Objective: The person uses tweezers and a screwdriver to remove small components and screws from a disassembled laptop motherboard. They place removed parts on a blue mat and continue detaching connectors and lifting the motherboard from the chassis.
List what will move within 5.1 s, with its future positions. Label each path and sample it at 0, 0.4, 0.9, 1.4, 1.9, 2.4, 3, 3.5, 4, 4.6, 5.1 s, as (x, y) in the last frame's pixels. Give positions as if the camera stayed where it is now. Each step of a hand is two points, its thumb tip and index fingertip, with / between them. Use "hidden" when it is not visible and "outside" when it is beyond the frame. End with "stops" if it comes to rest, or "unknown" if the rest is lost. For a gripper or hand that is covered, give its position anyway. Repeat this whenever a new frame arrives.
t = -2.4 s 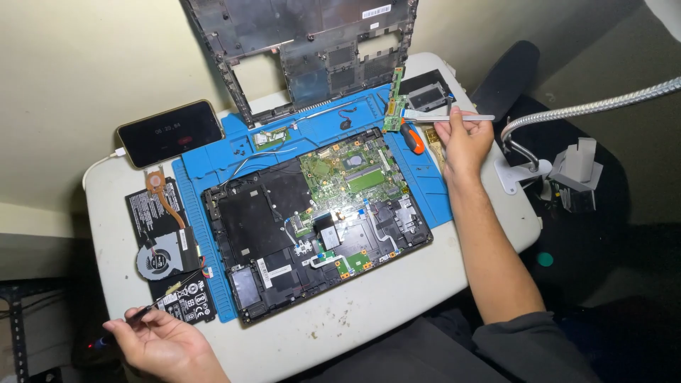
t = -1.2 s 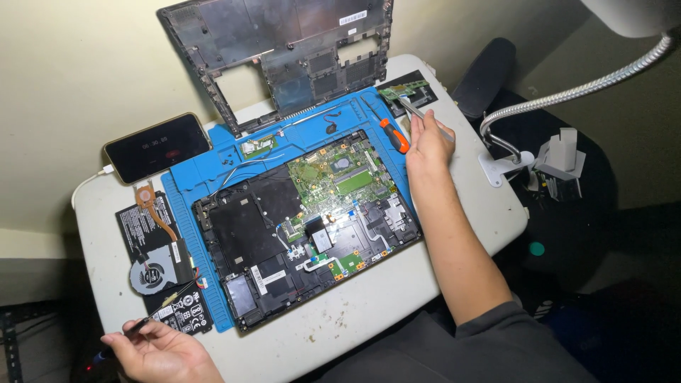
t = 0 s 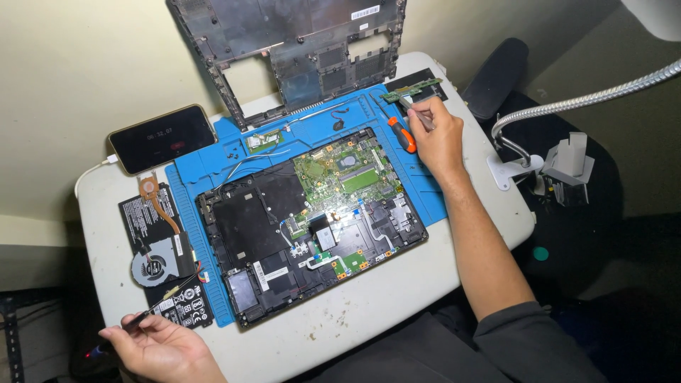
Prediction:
narrow green circuit board with ribbon cable: (411, 90) (405, 91) (393, 90) (390, 87) (390, 97) (352, 117) stops
metal tweezers: (421, 116) (420, 98) (408, 67) (398, 58) (424, 79) (392, 151) (309, 217) (312, 218) (315, 218) (315, 221) (317, 224)
black precision screwdriver with blue cap: (144, 316) (142, 317) (141, 316) (140, 316) (142, 313) (154, 311) (221, 285) (227, 282) (227, 281) (237, 268) (276, 258)
left hand: (100, 336)/(119, 324) (101, 335)/(115, 327) (98, 335)/(114, 326) (97, 334)/(114, 325) (99, 331)/(115, 323) (114, 328)/(123, 319) (228, 277)/(218, 284) (239, 274)/(233, 279) (241, 272)/(234, 276) (246, 265)/(251, 245) (281, 258)/(290, 252)
right hand: (411, 114)/(413, 113) (417, 95)/(424, 93) (405, 64)/(404, 69) (395, 55)/(395, 59) (425, 77)/(420, 77) (397, 141)/(387, 149) (302, 220)/(308, 212) (308, 216)/(313, 211) (308, 218)/(314, 211) (308, 224)/(313, 218) (310, 225)/(315, 220)

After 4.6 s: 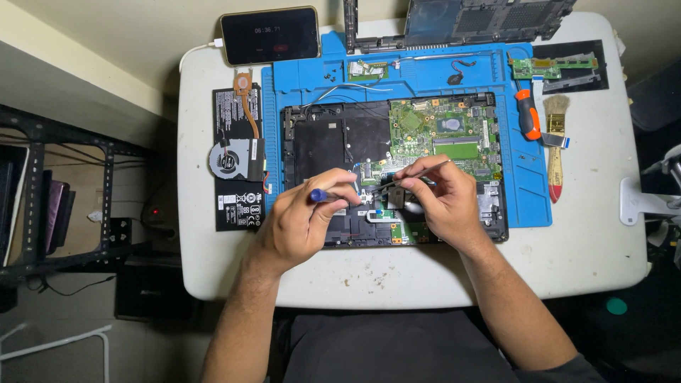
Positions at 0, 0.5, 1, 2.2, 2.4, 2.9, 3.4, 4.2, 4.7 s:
black precision screwdriver with blue cap: (332, 196) (371, 201) (355, 185) (359, 189) (360, 191) (362, 196) hidden hidden (348, 190)
left hand: (343, 196)/(353, 177) (376, 202)/(387, 199) (377, 185)/(355, 177) (365, 201)/(365, 175) (364, 198)/(369, 179) (369, 200)/(371, 177) (363, 196)/(377, 178) (371, 209)/(365, 185) (355, 198)/(346, 175)
right hand: (403, 177)/(410, 173) (404, 178)/(411, 175) (400, 182)/(409, 179) (394, 180)/(399, 181) (392, 181)/(398, 183) (393, 182)/(399, 182) (393, 184)/(399, 185) stops

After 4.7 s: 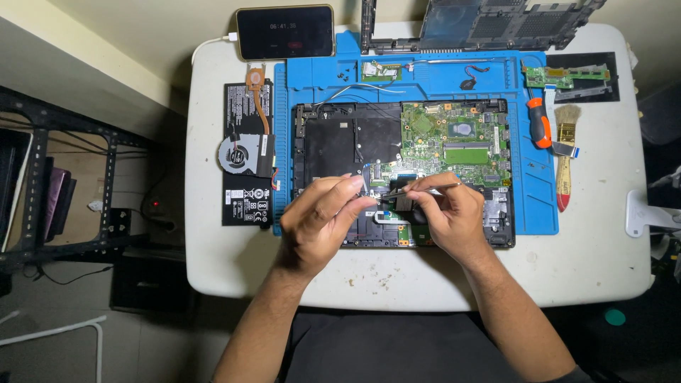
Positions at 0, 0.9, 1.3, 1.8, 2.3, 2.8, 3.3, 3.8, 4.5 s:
metal tweezers: (419, 190) (434, 185) (434, 186) (434, 188) (444, 190) (438, 190) (470, 177) (469, 178) (425, 195)
black precision screwdriver with blue cap: (362, 193) (284, 181) (285, 180) (287, 178) (295, 176) (314, 180) (307, 181) (314, 181) (328, 187)
left hand: (367, 200)/(362, 177) (284, 176)/(228, 158) (286, 175)/(230, 156) (288, 173)/(233, 155) (295, 171)/(245, 151) (321, 176)/(275, 153) (311, 180)/(271, 158) (318, 181)/(292, 162) (340, 186)/(336, 176)
right hand: (407, 188)/(413, 191) (428, 183)/(436, 180) (426, 185)/(436, 182) (423, 185)/(433, 183) (434, 186)/(447, 187) (428, 188)/(441, 188) (460, 173)/(472, 174) (458, 175)/(469, 174) (410, 193)/(418, 194)

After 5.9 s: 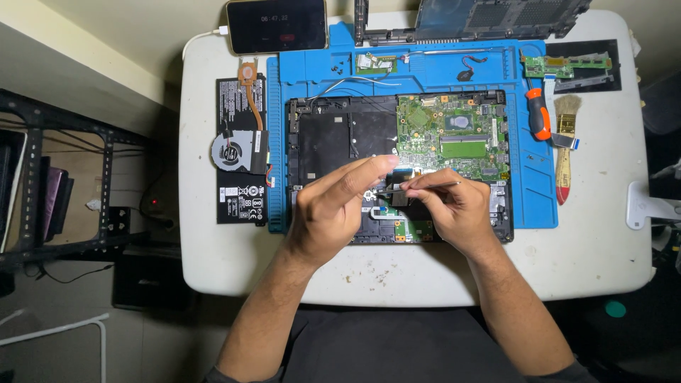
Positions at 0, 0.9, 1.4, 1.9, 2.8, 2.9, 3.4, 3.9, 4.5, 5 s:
left hand: (376, 175)/(395, 161) (390, 171)/(405, 156) (387, 172)/(387, 148) (377, 179)/(371, 149) (381, 183)/(374, 154) (379, 186)/(377, 155) (368, 182)/(381, 158) (375, 181)/(392, 160) (379, 184)/(388, 165) (324, 172)/(269, 147)

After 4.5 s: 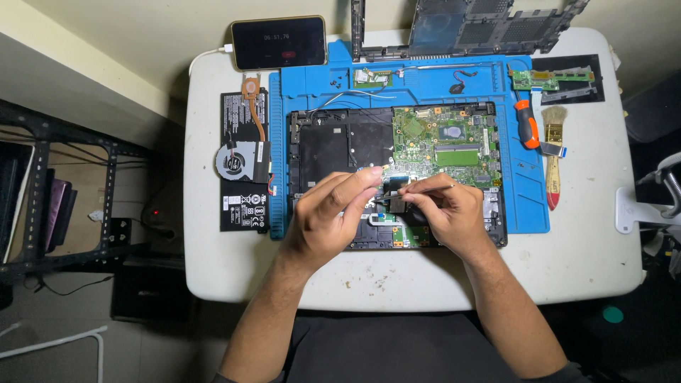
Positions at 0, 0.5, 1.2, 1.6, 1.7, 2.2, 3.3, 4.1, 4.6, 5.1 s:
metal tweezers: (414, 193) (415, 193) (430, 188) (431, 189) (431, 189) (424, 208) (402, 219) (400, 217) (400, 207) (399, 210)
black precision screwdriver with blue cap: hidden (308, 179) (282, 178) (284, 178) (284, 178) (302, 176) (262, 176) stops
left hand: (375, 189)/(382, 170) (322, 178)/(269, 155) (290, 169)/(225, 154) (294, 171)/(229, 155) (293, 171)/(230, 155) (314, 168)/(258, 149) (266, 164)/(206, 156) (271, 166)/(212, 157) stops
right hand: (404, 192)/(410, 190) (404, 191)/(410, 191) (421, 188)/(431, 184) (421, 189)/(431, 185) (421, 188)/(431, 186) (412, 210)/(424, 211) (391, 220)/(392, 223) (390, 223)/(391, 227) (392, 205)/(398, 203) (389, 207)/(389, 207)

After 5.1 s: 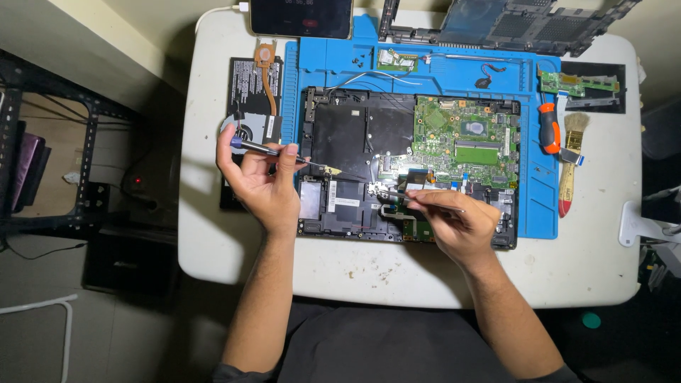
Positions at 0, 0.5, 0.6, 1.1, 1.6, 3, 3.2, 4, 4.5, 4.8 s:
metal tweezers: (424, 203) (419, 201) (419, 202) (420, 204) (414, 198) (392, 167) (396, 165) (460, 45) (445, 28) (490, 39)
small silver metal bracket: (378, 189) (378, 189) (378, 189) (378, 189) (378, 189) (377, 191) (377, 189) (412, 67) (413, 55) (453, 63)
right hand: (412, 199)/(414, 198) (408, 199)/(410, 199) (407, 200)/(410, 198) (410, 201)/(412, 201) (406, 195)/(406, 199) (377, 185)/(377, 178) (380, 183)/(383, 172) (455, 42)/(461, 38) (437, 29)/(445, 25) (486, 37)/(492, 34)

